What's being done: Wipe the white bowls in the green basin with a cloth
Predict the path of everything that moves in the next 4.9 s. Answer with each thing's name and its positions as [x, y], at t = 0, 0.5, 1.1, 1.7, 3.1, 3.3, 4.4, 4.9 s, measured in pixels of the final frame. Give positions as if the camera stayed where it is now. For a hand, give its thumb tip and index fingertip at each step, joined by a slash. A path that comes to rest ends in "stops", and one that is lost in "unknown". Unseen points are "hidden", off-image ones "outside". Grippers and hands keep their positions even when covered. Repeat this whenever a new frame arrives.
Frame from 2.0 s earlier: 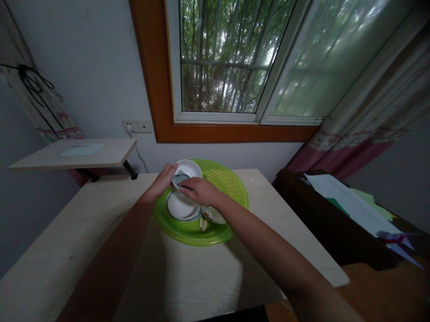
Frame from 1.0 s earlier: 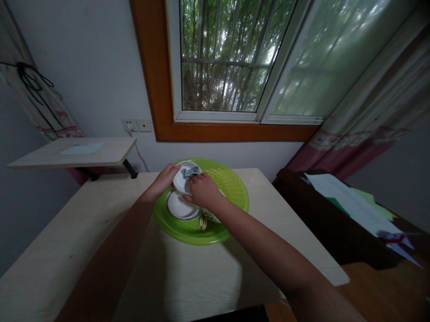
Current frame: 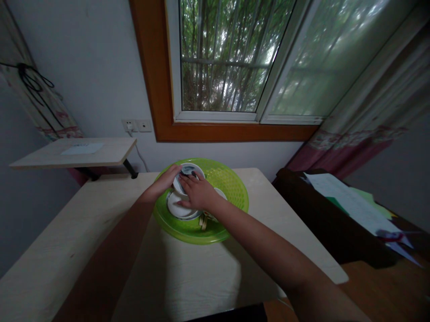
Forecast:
grey-blue cloth: [187, 173] [191, 175] [179, 180] [181, 176] [185, 178] [180, 179] stops
right hand: [178, 204]/[179, 179] [184, 195]/[189, 185] [180, 200]/[176, 188] [180, 201]/[175, 185] [184, 195]/[186, 188] [181, 200]/[177, 187] [183, 196]/[180, 186] [179, 203]/[175, 185]

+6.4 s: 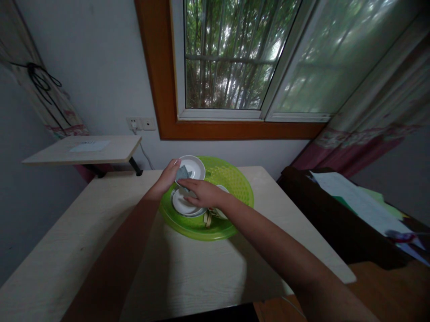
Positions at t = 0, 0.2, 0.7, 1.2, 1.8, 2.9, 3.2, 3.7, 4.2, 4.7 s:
right hand: [185, 198]/[177, 183] [183, 198]/[179, 184] [183, 189]/[192, 186] [182, 192]/[180, 184] [182, 195]/[181, 185] [187, 186]/[193, 186] [185, 195]/[178, 182] [188, 187]/[193, 184] [188, 198]/[179, 183] [196, 180]/[193, 180]

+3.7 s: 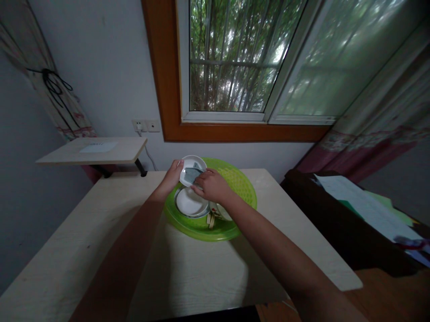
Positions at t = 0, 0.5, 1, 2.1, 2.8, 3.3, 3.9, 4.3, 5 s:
white bowl: [193, 171] [193, 172] [194, 170] [193, 172] [194, 172] [190, 176] [192, 181] [191, 180] [190, 177]
grey-blue cloth: [192, 174] [186, 175] [193, 174] [186, 176] [190, 176] [190, 179] [195, 183] [191, 183] [189, 185]
left hand: [183, 160]/[185, 164] [183, 161]/[186, 164] [183, 160]/[185, 163] [184, 162]/[186, 164] [185, 163]/[185, 163] [188, 169]/[186, 165] [188, 171]/[190, 170] [182, 168]/[185, 171] [180, 175]/[181, 170]
right hand: [192, 189]/[197, 185] [191, 199]/[183, 184] [199, 182]/[197, 181] [191, 195]/[184, 183] [196, 187]/[192, 183] [198, 188]/[198, 188] [205, 186]/[202, 186] [201, 189]/[198, 188] [201, 194]/[195, 190]

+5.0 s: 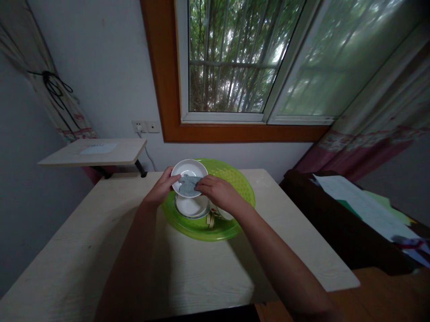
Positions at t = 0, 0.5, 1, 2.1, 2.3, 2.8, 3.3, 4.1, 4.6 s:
left hand: [180, 176]/[180, 171] [183, 174]/[181, 171] [185, 168]/[185, 173] [183, 167]/[183, 170] [183, 168]/[184, 170] [186, 169]/[187, 172] stops
right hand: [201, 194]/[195, 191] [205, 191]/[198, 189] [200, 195]/[196, 192] [184, 205]/[181, 189] [182, 205]/[178, 184] [202, 188]/[199, 185] [192, 205]/[185, 192] [197, 201]/[194, 194] [191, 205]/[184, 193]

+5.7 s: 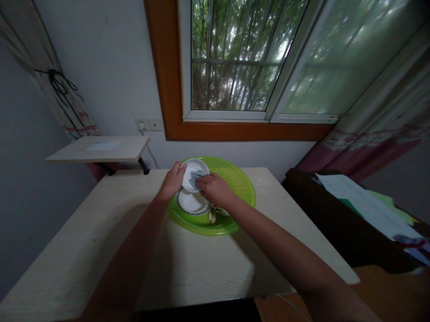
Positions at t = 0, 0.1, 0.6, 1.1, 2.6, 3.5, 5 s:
grey-blue cloth: [197, 179] [196, 180] [187, 183] [195, 180] [193, 177] [194, 180] hidden
right hand: [202, 190]/[196, 186] [201, 192]/[195, 188] [193, 206]/[184, 185] [199, 191]/[194, 188] [197, 190]/[193, 185] [198, 192]/[195, 190] unknown

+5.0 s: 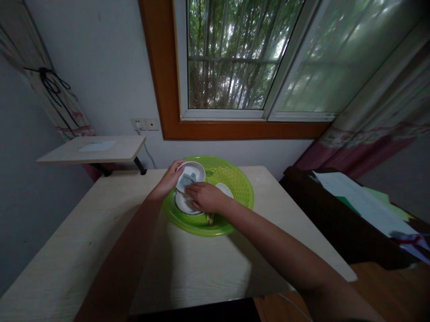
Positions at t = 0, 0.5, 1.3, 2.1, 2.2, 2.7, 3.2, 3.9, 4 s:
grey-blue cloth: hidden [183, 183] [194, 177] [184, 183] [187, 182] [193, 179] [188, 181] [193, 176] [192, 178]

